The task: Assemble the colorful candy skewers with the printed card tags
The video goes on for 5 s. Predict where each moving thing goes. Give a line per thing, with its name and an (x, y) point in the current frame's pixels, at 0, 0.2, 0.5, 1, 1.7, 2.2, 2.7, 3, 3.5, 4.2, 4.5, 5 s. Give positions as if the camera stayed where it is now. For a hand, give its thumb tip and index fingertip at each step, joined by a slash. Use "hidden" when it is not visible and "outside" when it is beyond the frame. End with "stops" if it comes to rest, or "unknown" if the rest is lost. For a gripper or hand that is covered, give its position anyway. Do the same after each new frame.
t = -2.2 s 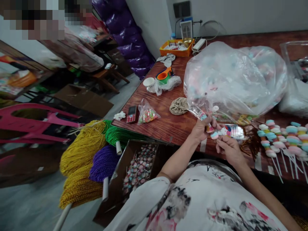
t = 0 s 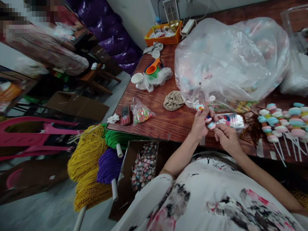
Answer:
pastel marshmallow candy skewer: (206, 118) (209, 115) (206, 118) (208, 117) (206, 120) (211, 129) (214, 131) (208, 133) (213, 138) (212, 131) stops
printed clear candy wrapper: (199, 107) (201, 106) (194, 103) (199, 107) (195, 113) (203, 128) (187, 123) (203, 133) (204, 132) (204, 131) (205, 130) hidden
left hand: (209, 107)/(210, 111) (215, 114)/(215, 114) (204, 115)/(207, 112) (212, 116)/(215, 121) (210, 116)/(212, 121) (209, 144)/(206, 133) (207, 130)/(210, 126) (212, 149)/(207, 141) (214, 146)/(215, 142) (213, 143)/(211, 137) (210, 147)/(211, 135) (214, 141)/(214, 135)
right hand: (214, 129)/(214, 135) (218, 124)/(217, 130) (216, 127)/(215, 133) (216, 126)/(217, 135) (215, 127)/(213, 132) (228, 131)/(222, 132) (220, 132)/(224, 139) (223, 134)/(217, 133) (220, 137)/(222, 141) (222, 130)/(222, 135) (221, 130)/(220, 134) unknown

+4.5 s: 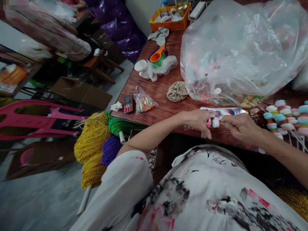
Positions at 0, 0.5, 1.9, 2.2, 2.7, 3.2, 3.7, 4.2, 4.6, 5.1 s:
pastel marshmallow candy skewer: (212, 123) (212, 124) (212, 117) (209, 111) (206, 113) (205, 114) (204, 113) (208, 125) (208, 126) (209, 122)
printed clear candy wrapper: (207, 123) hidden (208, 113) (198, 106) (199, 107) (197, 107) (197, 106) (203, 124) (204, 123) (205, 121)
left hand: (211, 139)/(213, 128) (216, 135)/(216, 128) (213, 123)/(214, 116) (207, 117)/(203, 114) (203, 117)/(202, 123) (202, 118)/(199, 122) (210, 126)/(209, 127) (206, 127)/(204, 125) (210, 132)/(207, 131) (208, 128)/(204, 125)

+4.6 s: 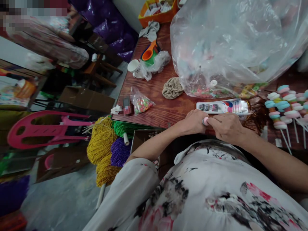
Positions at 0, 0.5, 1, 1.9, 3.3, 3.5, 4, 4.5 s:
pastel marshmallow candy skewer: (205, 121) (205, 116) (206, 119) (203, 108) (200, 108) (201, 107) (222, 109) (208, 118)
printed clear candy wrapper: (200, 118) (201, 116) (201, 120) (197, 101) (193, 102) (192, 100) (175, 107) (183, 112)
left hand: (207, 127)/(204, 126) (205, 123)/(201, 120) (211, 132)/(206, 126) (201, 114)/(200, 113) (204, 122)/(205, 124) (204, 123)/(207, 117) (176, 111)/(176, 111) (191, 113)/(193, 117)
right hand: (213, 123)/(209, 125) (219, 118)/(215, 120) (224, 117)/(218, 119) (211, 119)/(211, 122) (212, 124)/(207, 121) (215, 122)/(210, 120) (243, 123)/(237, 120) (229, 126)/(224, 122)

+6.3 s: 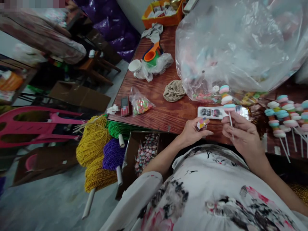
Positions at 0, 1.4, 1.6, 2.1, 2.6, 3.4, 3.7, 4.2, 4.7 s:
pastel marshmallow candy skewer: (227, 99) (260, 101) (232, 121) (230, 128) (228, 131) (221, 129) (224, 127) (221, 130) (218, 126)
printed clear candy wrapper: (202, 124) (209, 122) (206, 122) (206, 126) (204, 127) (205, 127) (206, 126) (207, 127) (205, 125)
left hand: (213, 134)/(206, 127) (208, 131)/(202, 129) (204, 128)/(200, 128) (197, 124)/(196, 123) (199, 125)/(196, 125) (199, 126)/(198, 126) (207, 136)/(204, 124) (204, 127)/(207, 123) (208, 129)/(206, 123)
right hand: (229, 128)/(227, 115) (250, 129)/(247, 121) (255, 134)/(251, 128) (265, 132)/(254, 127) (263, 133)/(257, 133) (251, 135)/(242, 133) (256, 131)/(245, 130) (248, 132)/(242, 133) (243, 132)/(236, 130)

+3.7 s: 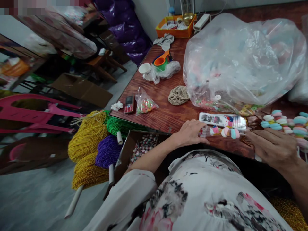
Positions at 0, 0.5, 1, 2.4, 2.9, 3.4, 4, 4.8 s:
pastel marshmallow candy skewer: (224, 132) (220, 135) (217, 131) (215, 137) (240, 120) (272, 129) (250, 125) (260, 108)
printed clear candy wrapper: (206, 131) (207, 131) (205, 129) (203, 135) (148, 83) (174, 83) stops
left hand: (206, 140)/(205, 128) (204, 131)/(207, 128) (207, 134)/(207, 128) (200, 135)/(204, 131) (155, 82)/(157, 83) (184, 96)/(182, 98) (213, 123)/(217, 116) (220, 122)/(222, 122)
right hand: (252, 139)/(242, 137) (245, 139)/(240, 140) (241, 139)/(235, 136) (237, 144)/(231, 144) (247, 142)/(244, 140) (269, 149)/(267, 150) (254, 144)/(251, 142) (257, 127)/(257, 129)

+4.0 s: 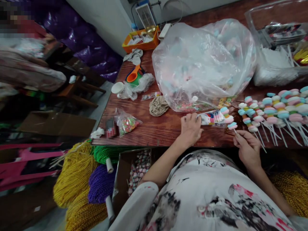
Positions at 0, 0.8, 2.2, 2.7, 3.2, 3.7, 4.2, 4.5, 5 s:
pastel marshmallow candy skewer: (228, 119) (229, 102) (238, 109) (224, 119) (223, 123) (218, 125) stops
left hand: (197, 126)/(198, 118) (203, 123)/(204, 123) (200, 123)/(197, 125) (200, 124)/(194, 125) (201, 126)/(196, 128) (201, 128)/(195, 129) (200, 129)/(195, 129) (200, 130)/(195, 129) (200, 132)/(194, 131)
right hand: (236, 135)/(233, 134) (231, 120)/(232, 122) (238, 127)/(239, 126) (244, 128)/(241, 126) (244, 124)/(238, 124) (237, 126)/(234, 125) (242, 126)/(237, 125) (243, 128)/(238, 126) (241, 130)/(237, 128)

